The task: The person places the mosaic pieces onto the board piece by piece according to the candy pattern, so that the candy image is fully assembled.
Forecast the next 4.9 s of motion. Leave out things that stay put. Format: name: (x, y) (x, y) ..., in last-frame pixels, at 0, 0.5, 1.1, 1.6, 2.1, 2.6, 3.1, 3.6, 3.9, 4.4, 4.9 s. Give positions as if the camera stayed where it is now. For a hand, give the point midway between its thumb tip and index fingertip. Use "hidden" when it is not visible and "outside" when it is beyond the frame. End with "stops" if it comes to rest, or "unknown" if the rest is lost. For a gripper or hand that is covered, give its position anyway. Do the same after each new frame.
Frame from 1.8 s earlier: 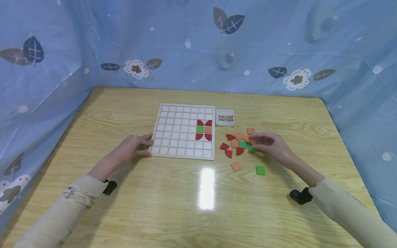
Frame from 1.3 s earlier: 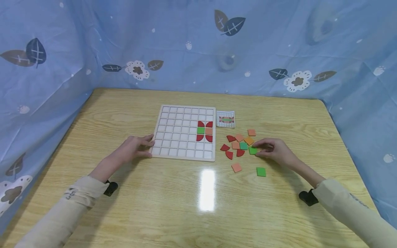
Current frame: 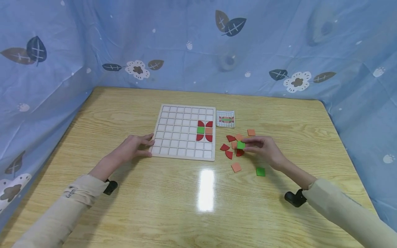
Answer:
light green square tile: (241, 145) (221, 136) (205, 127) (198, 128) (196, 129) (195, 129) stops
right hand: (244, 146) (223, 137) (207, 128) (200, 127) (197, 128) (196, 129) (195, 129) (194, 129) (195, 129) (208, 125) (242, 130)

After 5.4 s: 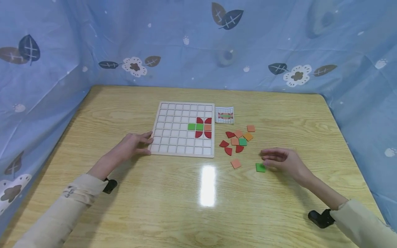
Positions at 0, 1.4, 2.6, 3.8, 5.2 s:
light green square tile: (261, 167) (249, 157) (198, 132) (183, 126) (183, 126)
right hand: (265, 158) (253, 157) (200, 133) (185, 126) (208, 123)

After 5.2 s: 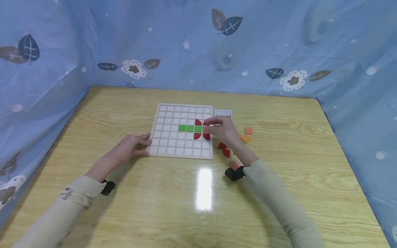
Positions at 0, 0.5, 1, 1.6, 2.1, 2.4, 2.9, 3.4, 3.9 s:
teal green square tile: (242, 143) (242, 143) (242, 143) (241, 144) (245, 143) (242, 144) (228, 143) (208, 142) (193, 135)
right hand: (206, 125) (239, 128) (246, 144) (245, 146) (248, 146) (246, 145) (231, 145) (211, 143) (195, 136)

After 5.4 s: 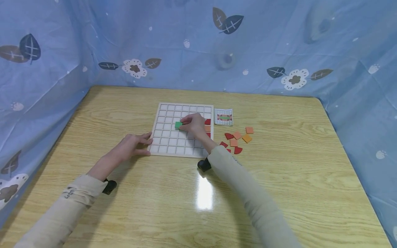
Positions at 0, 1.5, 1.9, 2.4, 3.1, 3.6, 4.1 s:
right hand: (180, 125) (178, 125) (178, 125) (184, 121) (216, 118) (235, 131) (239, 150)

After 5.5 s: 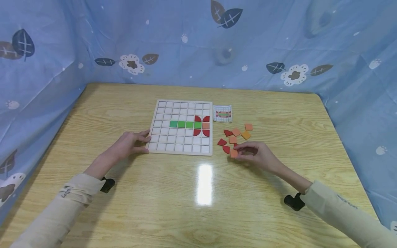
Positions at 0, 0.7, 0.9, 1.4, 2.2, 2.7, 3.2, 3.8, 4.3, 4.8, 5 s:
orange square tile: (234, 153) (226, 145) (222, 143) (211, 139) (198, 133) (192, 133) (191, 132) stops
right hand: (238, 156) (229, 148) (224, 145) (213, 140) (201, 134) (194, 133) (192, 132) (190, 132) (190, 131) (202, 127) (212, 126)

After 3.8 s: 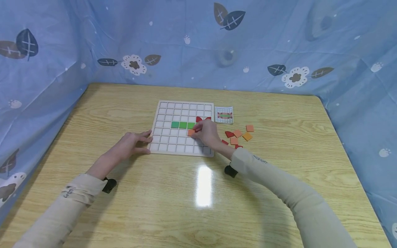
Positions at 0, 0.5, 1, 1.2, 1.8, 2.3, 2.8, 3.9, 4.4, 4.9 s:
right hand: (192, 133) (191, 132) (204, 127) (214, 126) (245, 131) (259, 126) (253, 127) (259, 126) (259, 131) (254, 137)

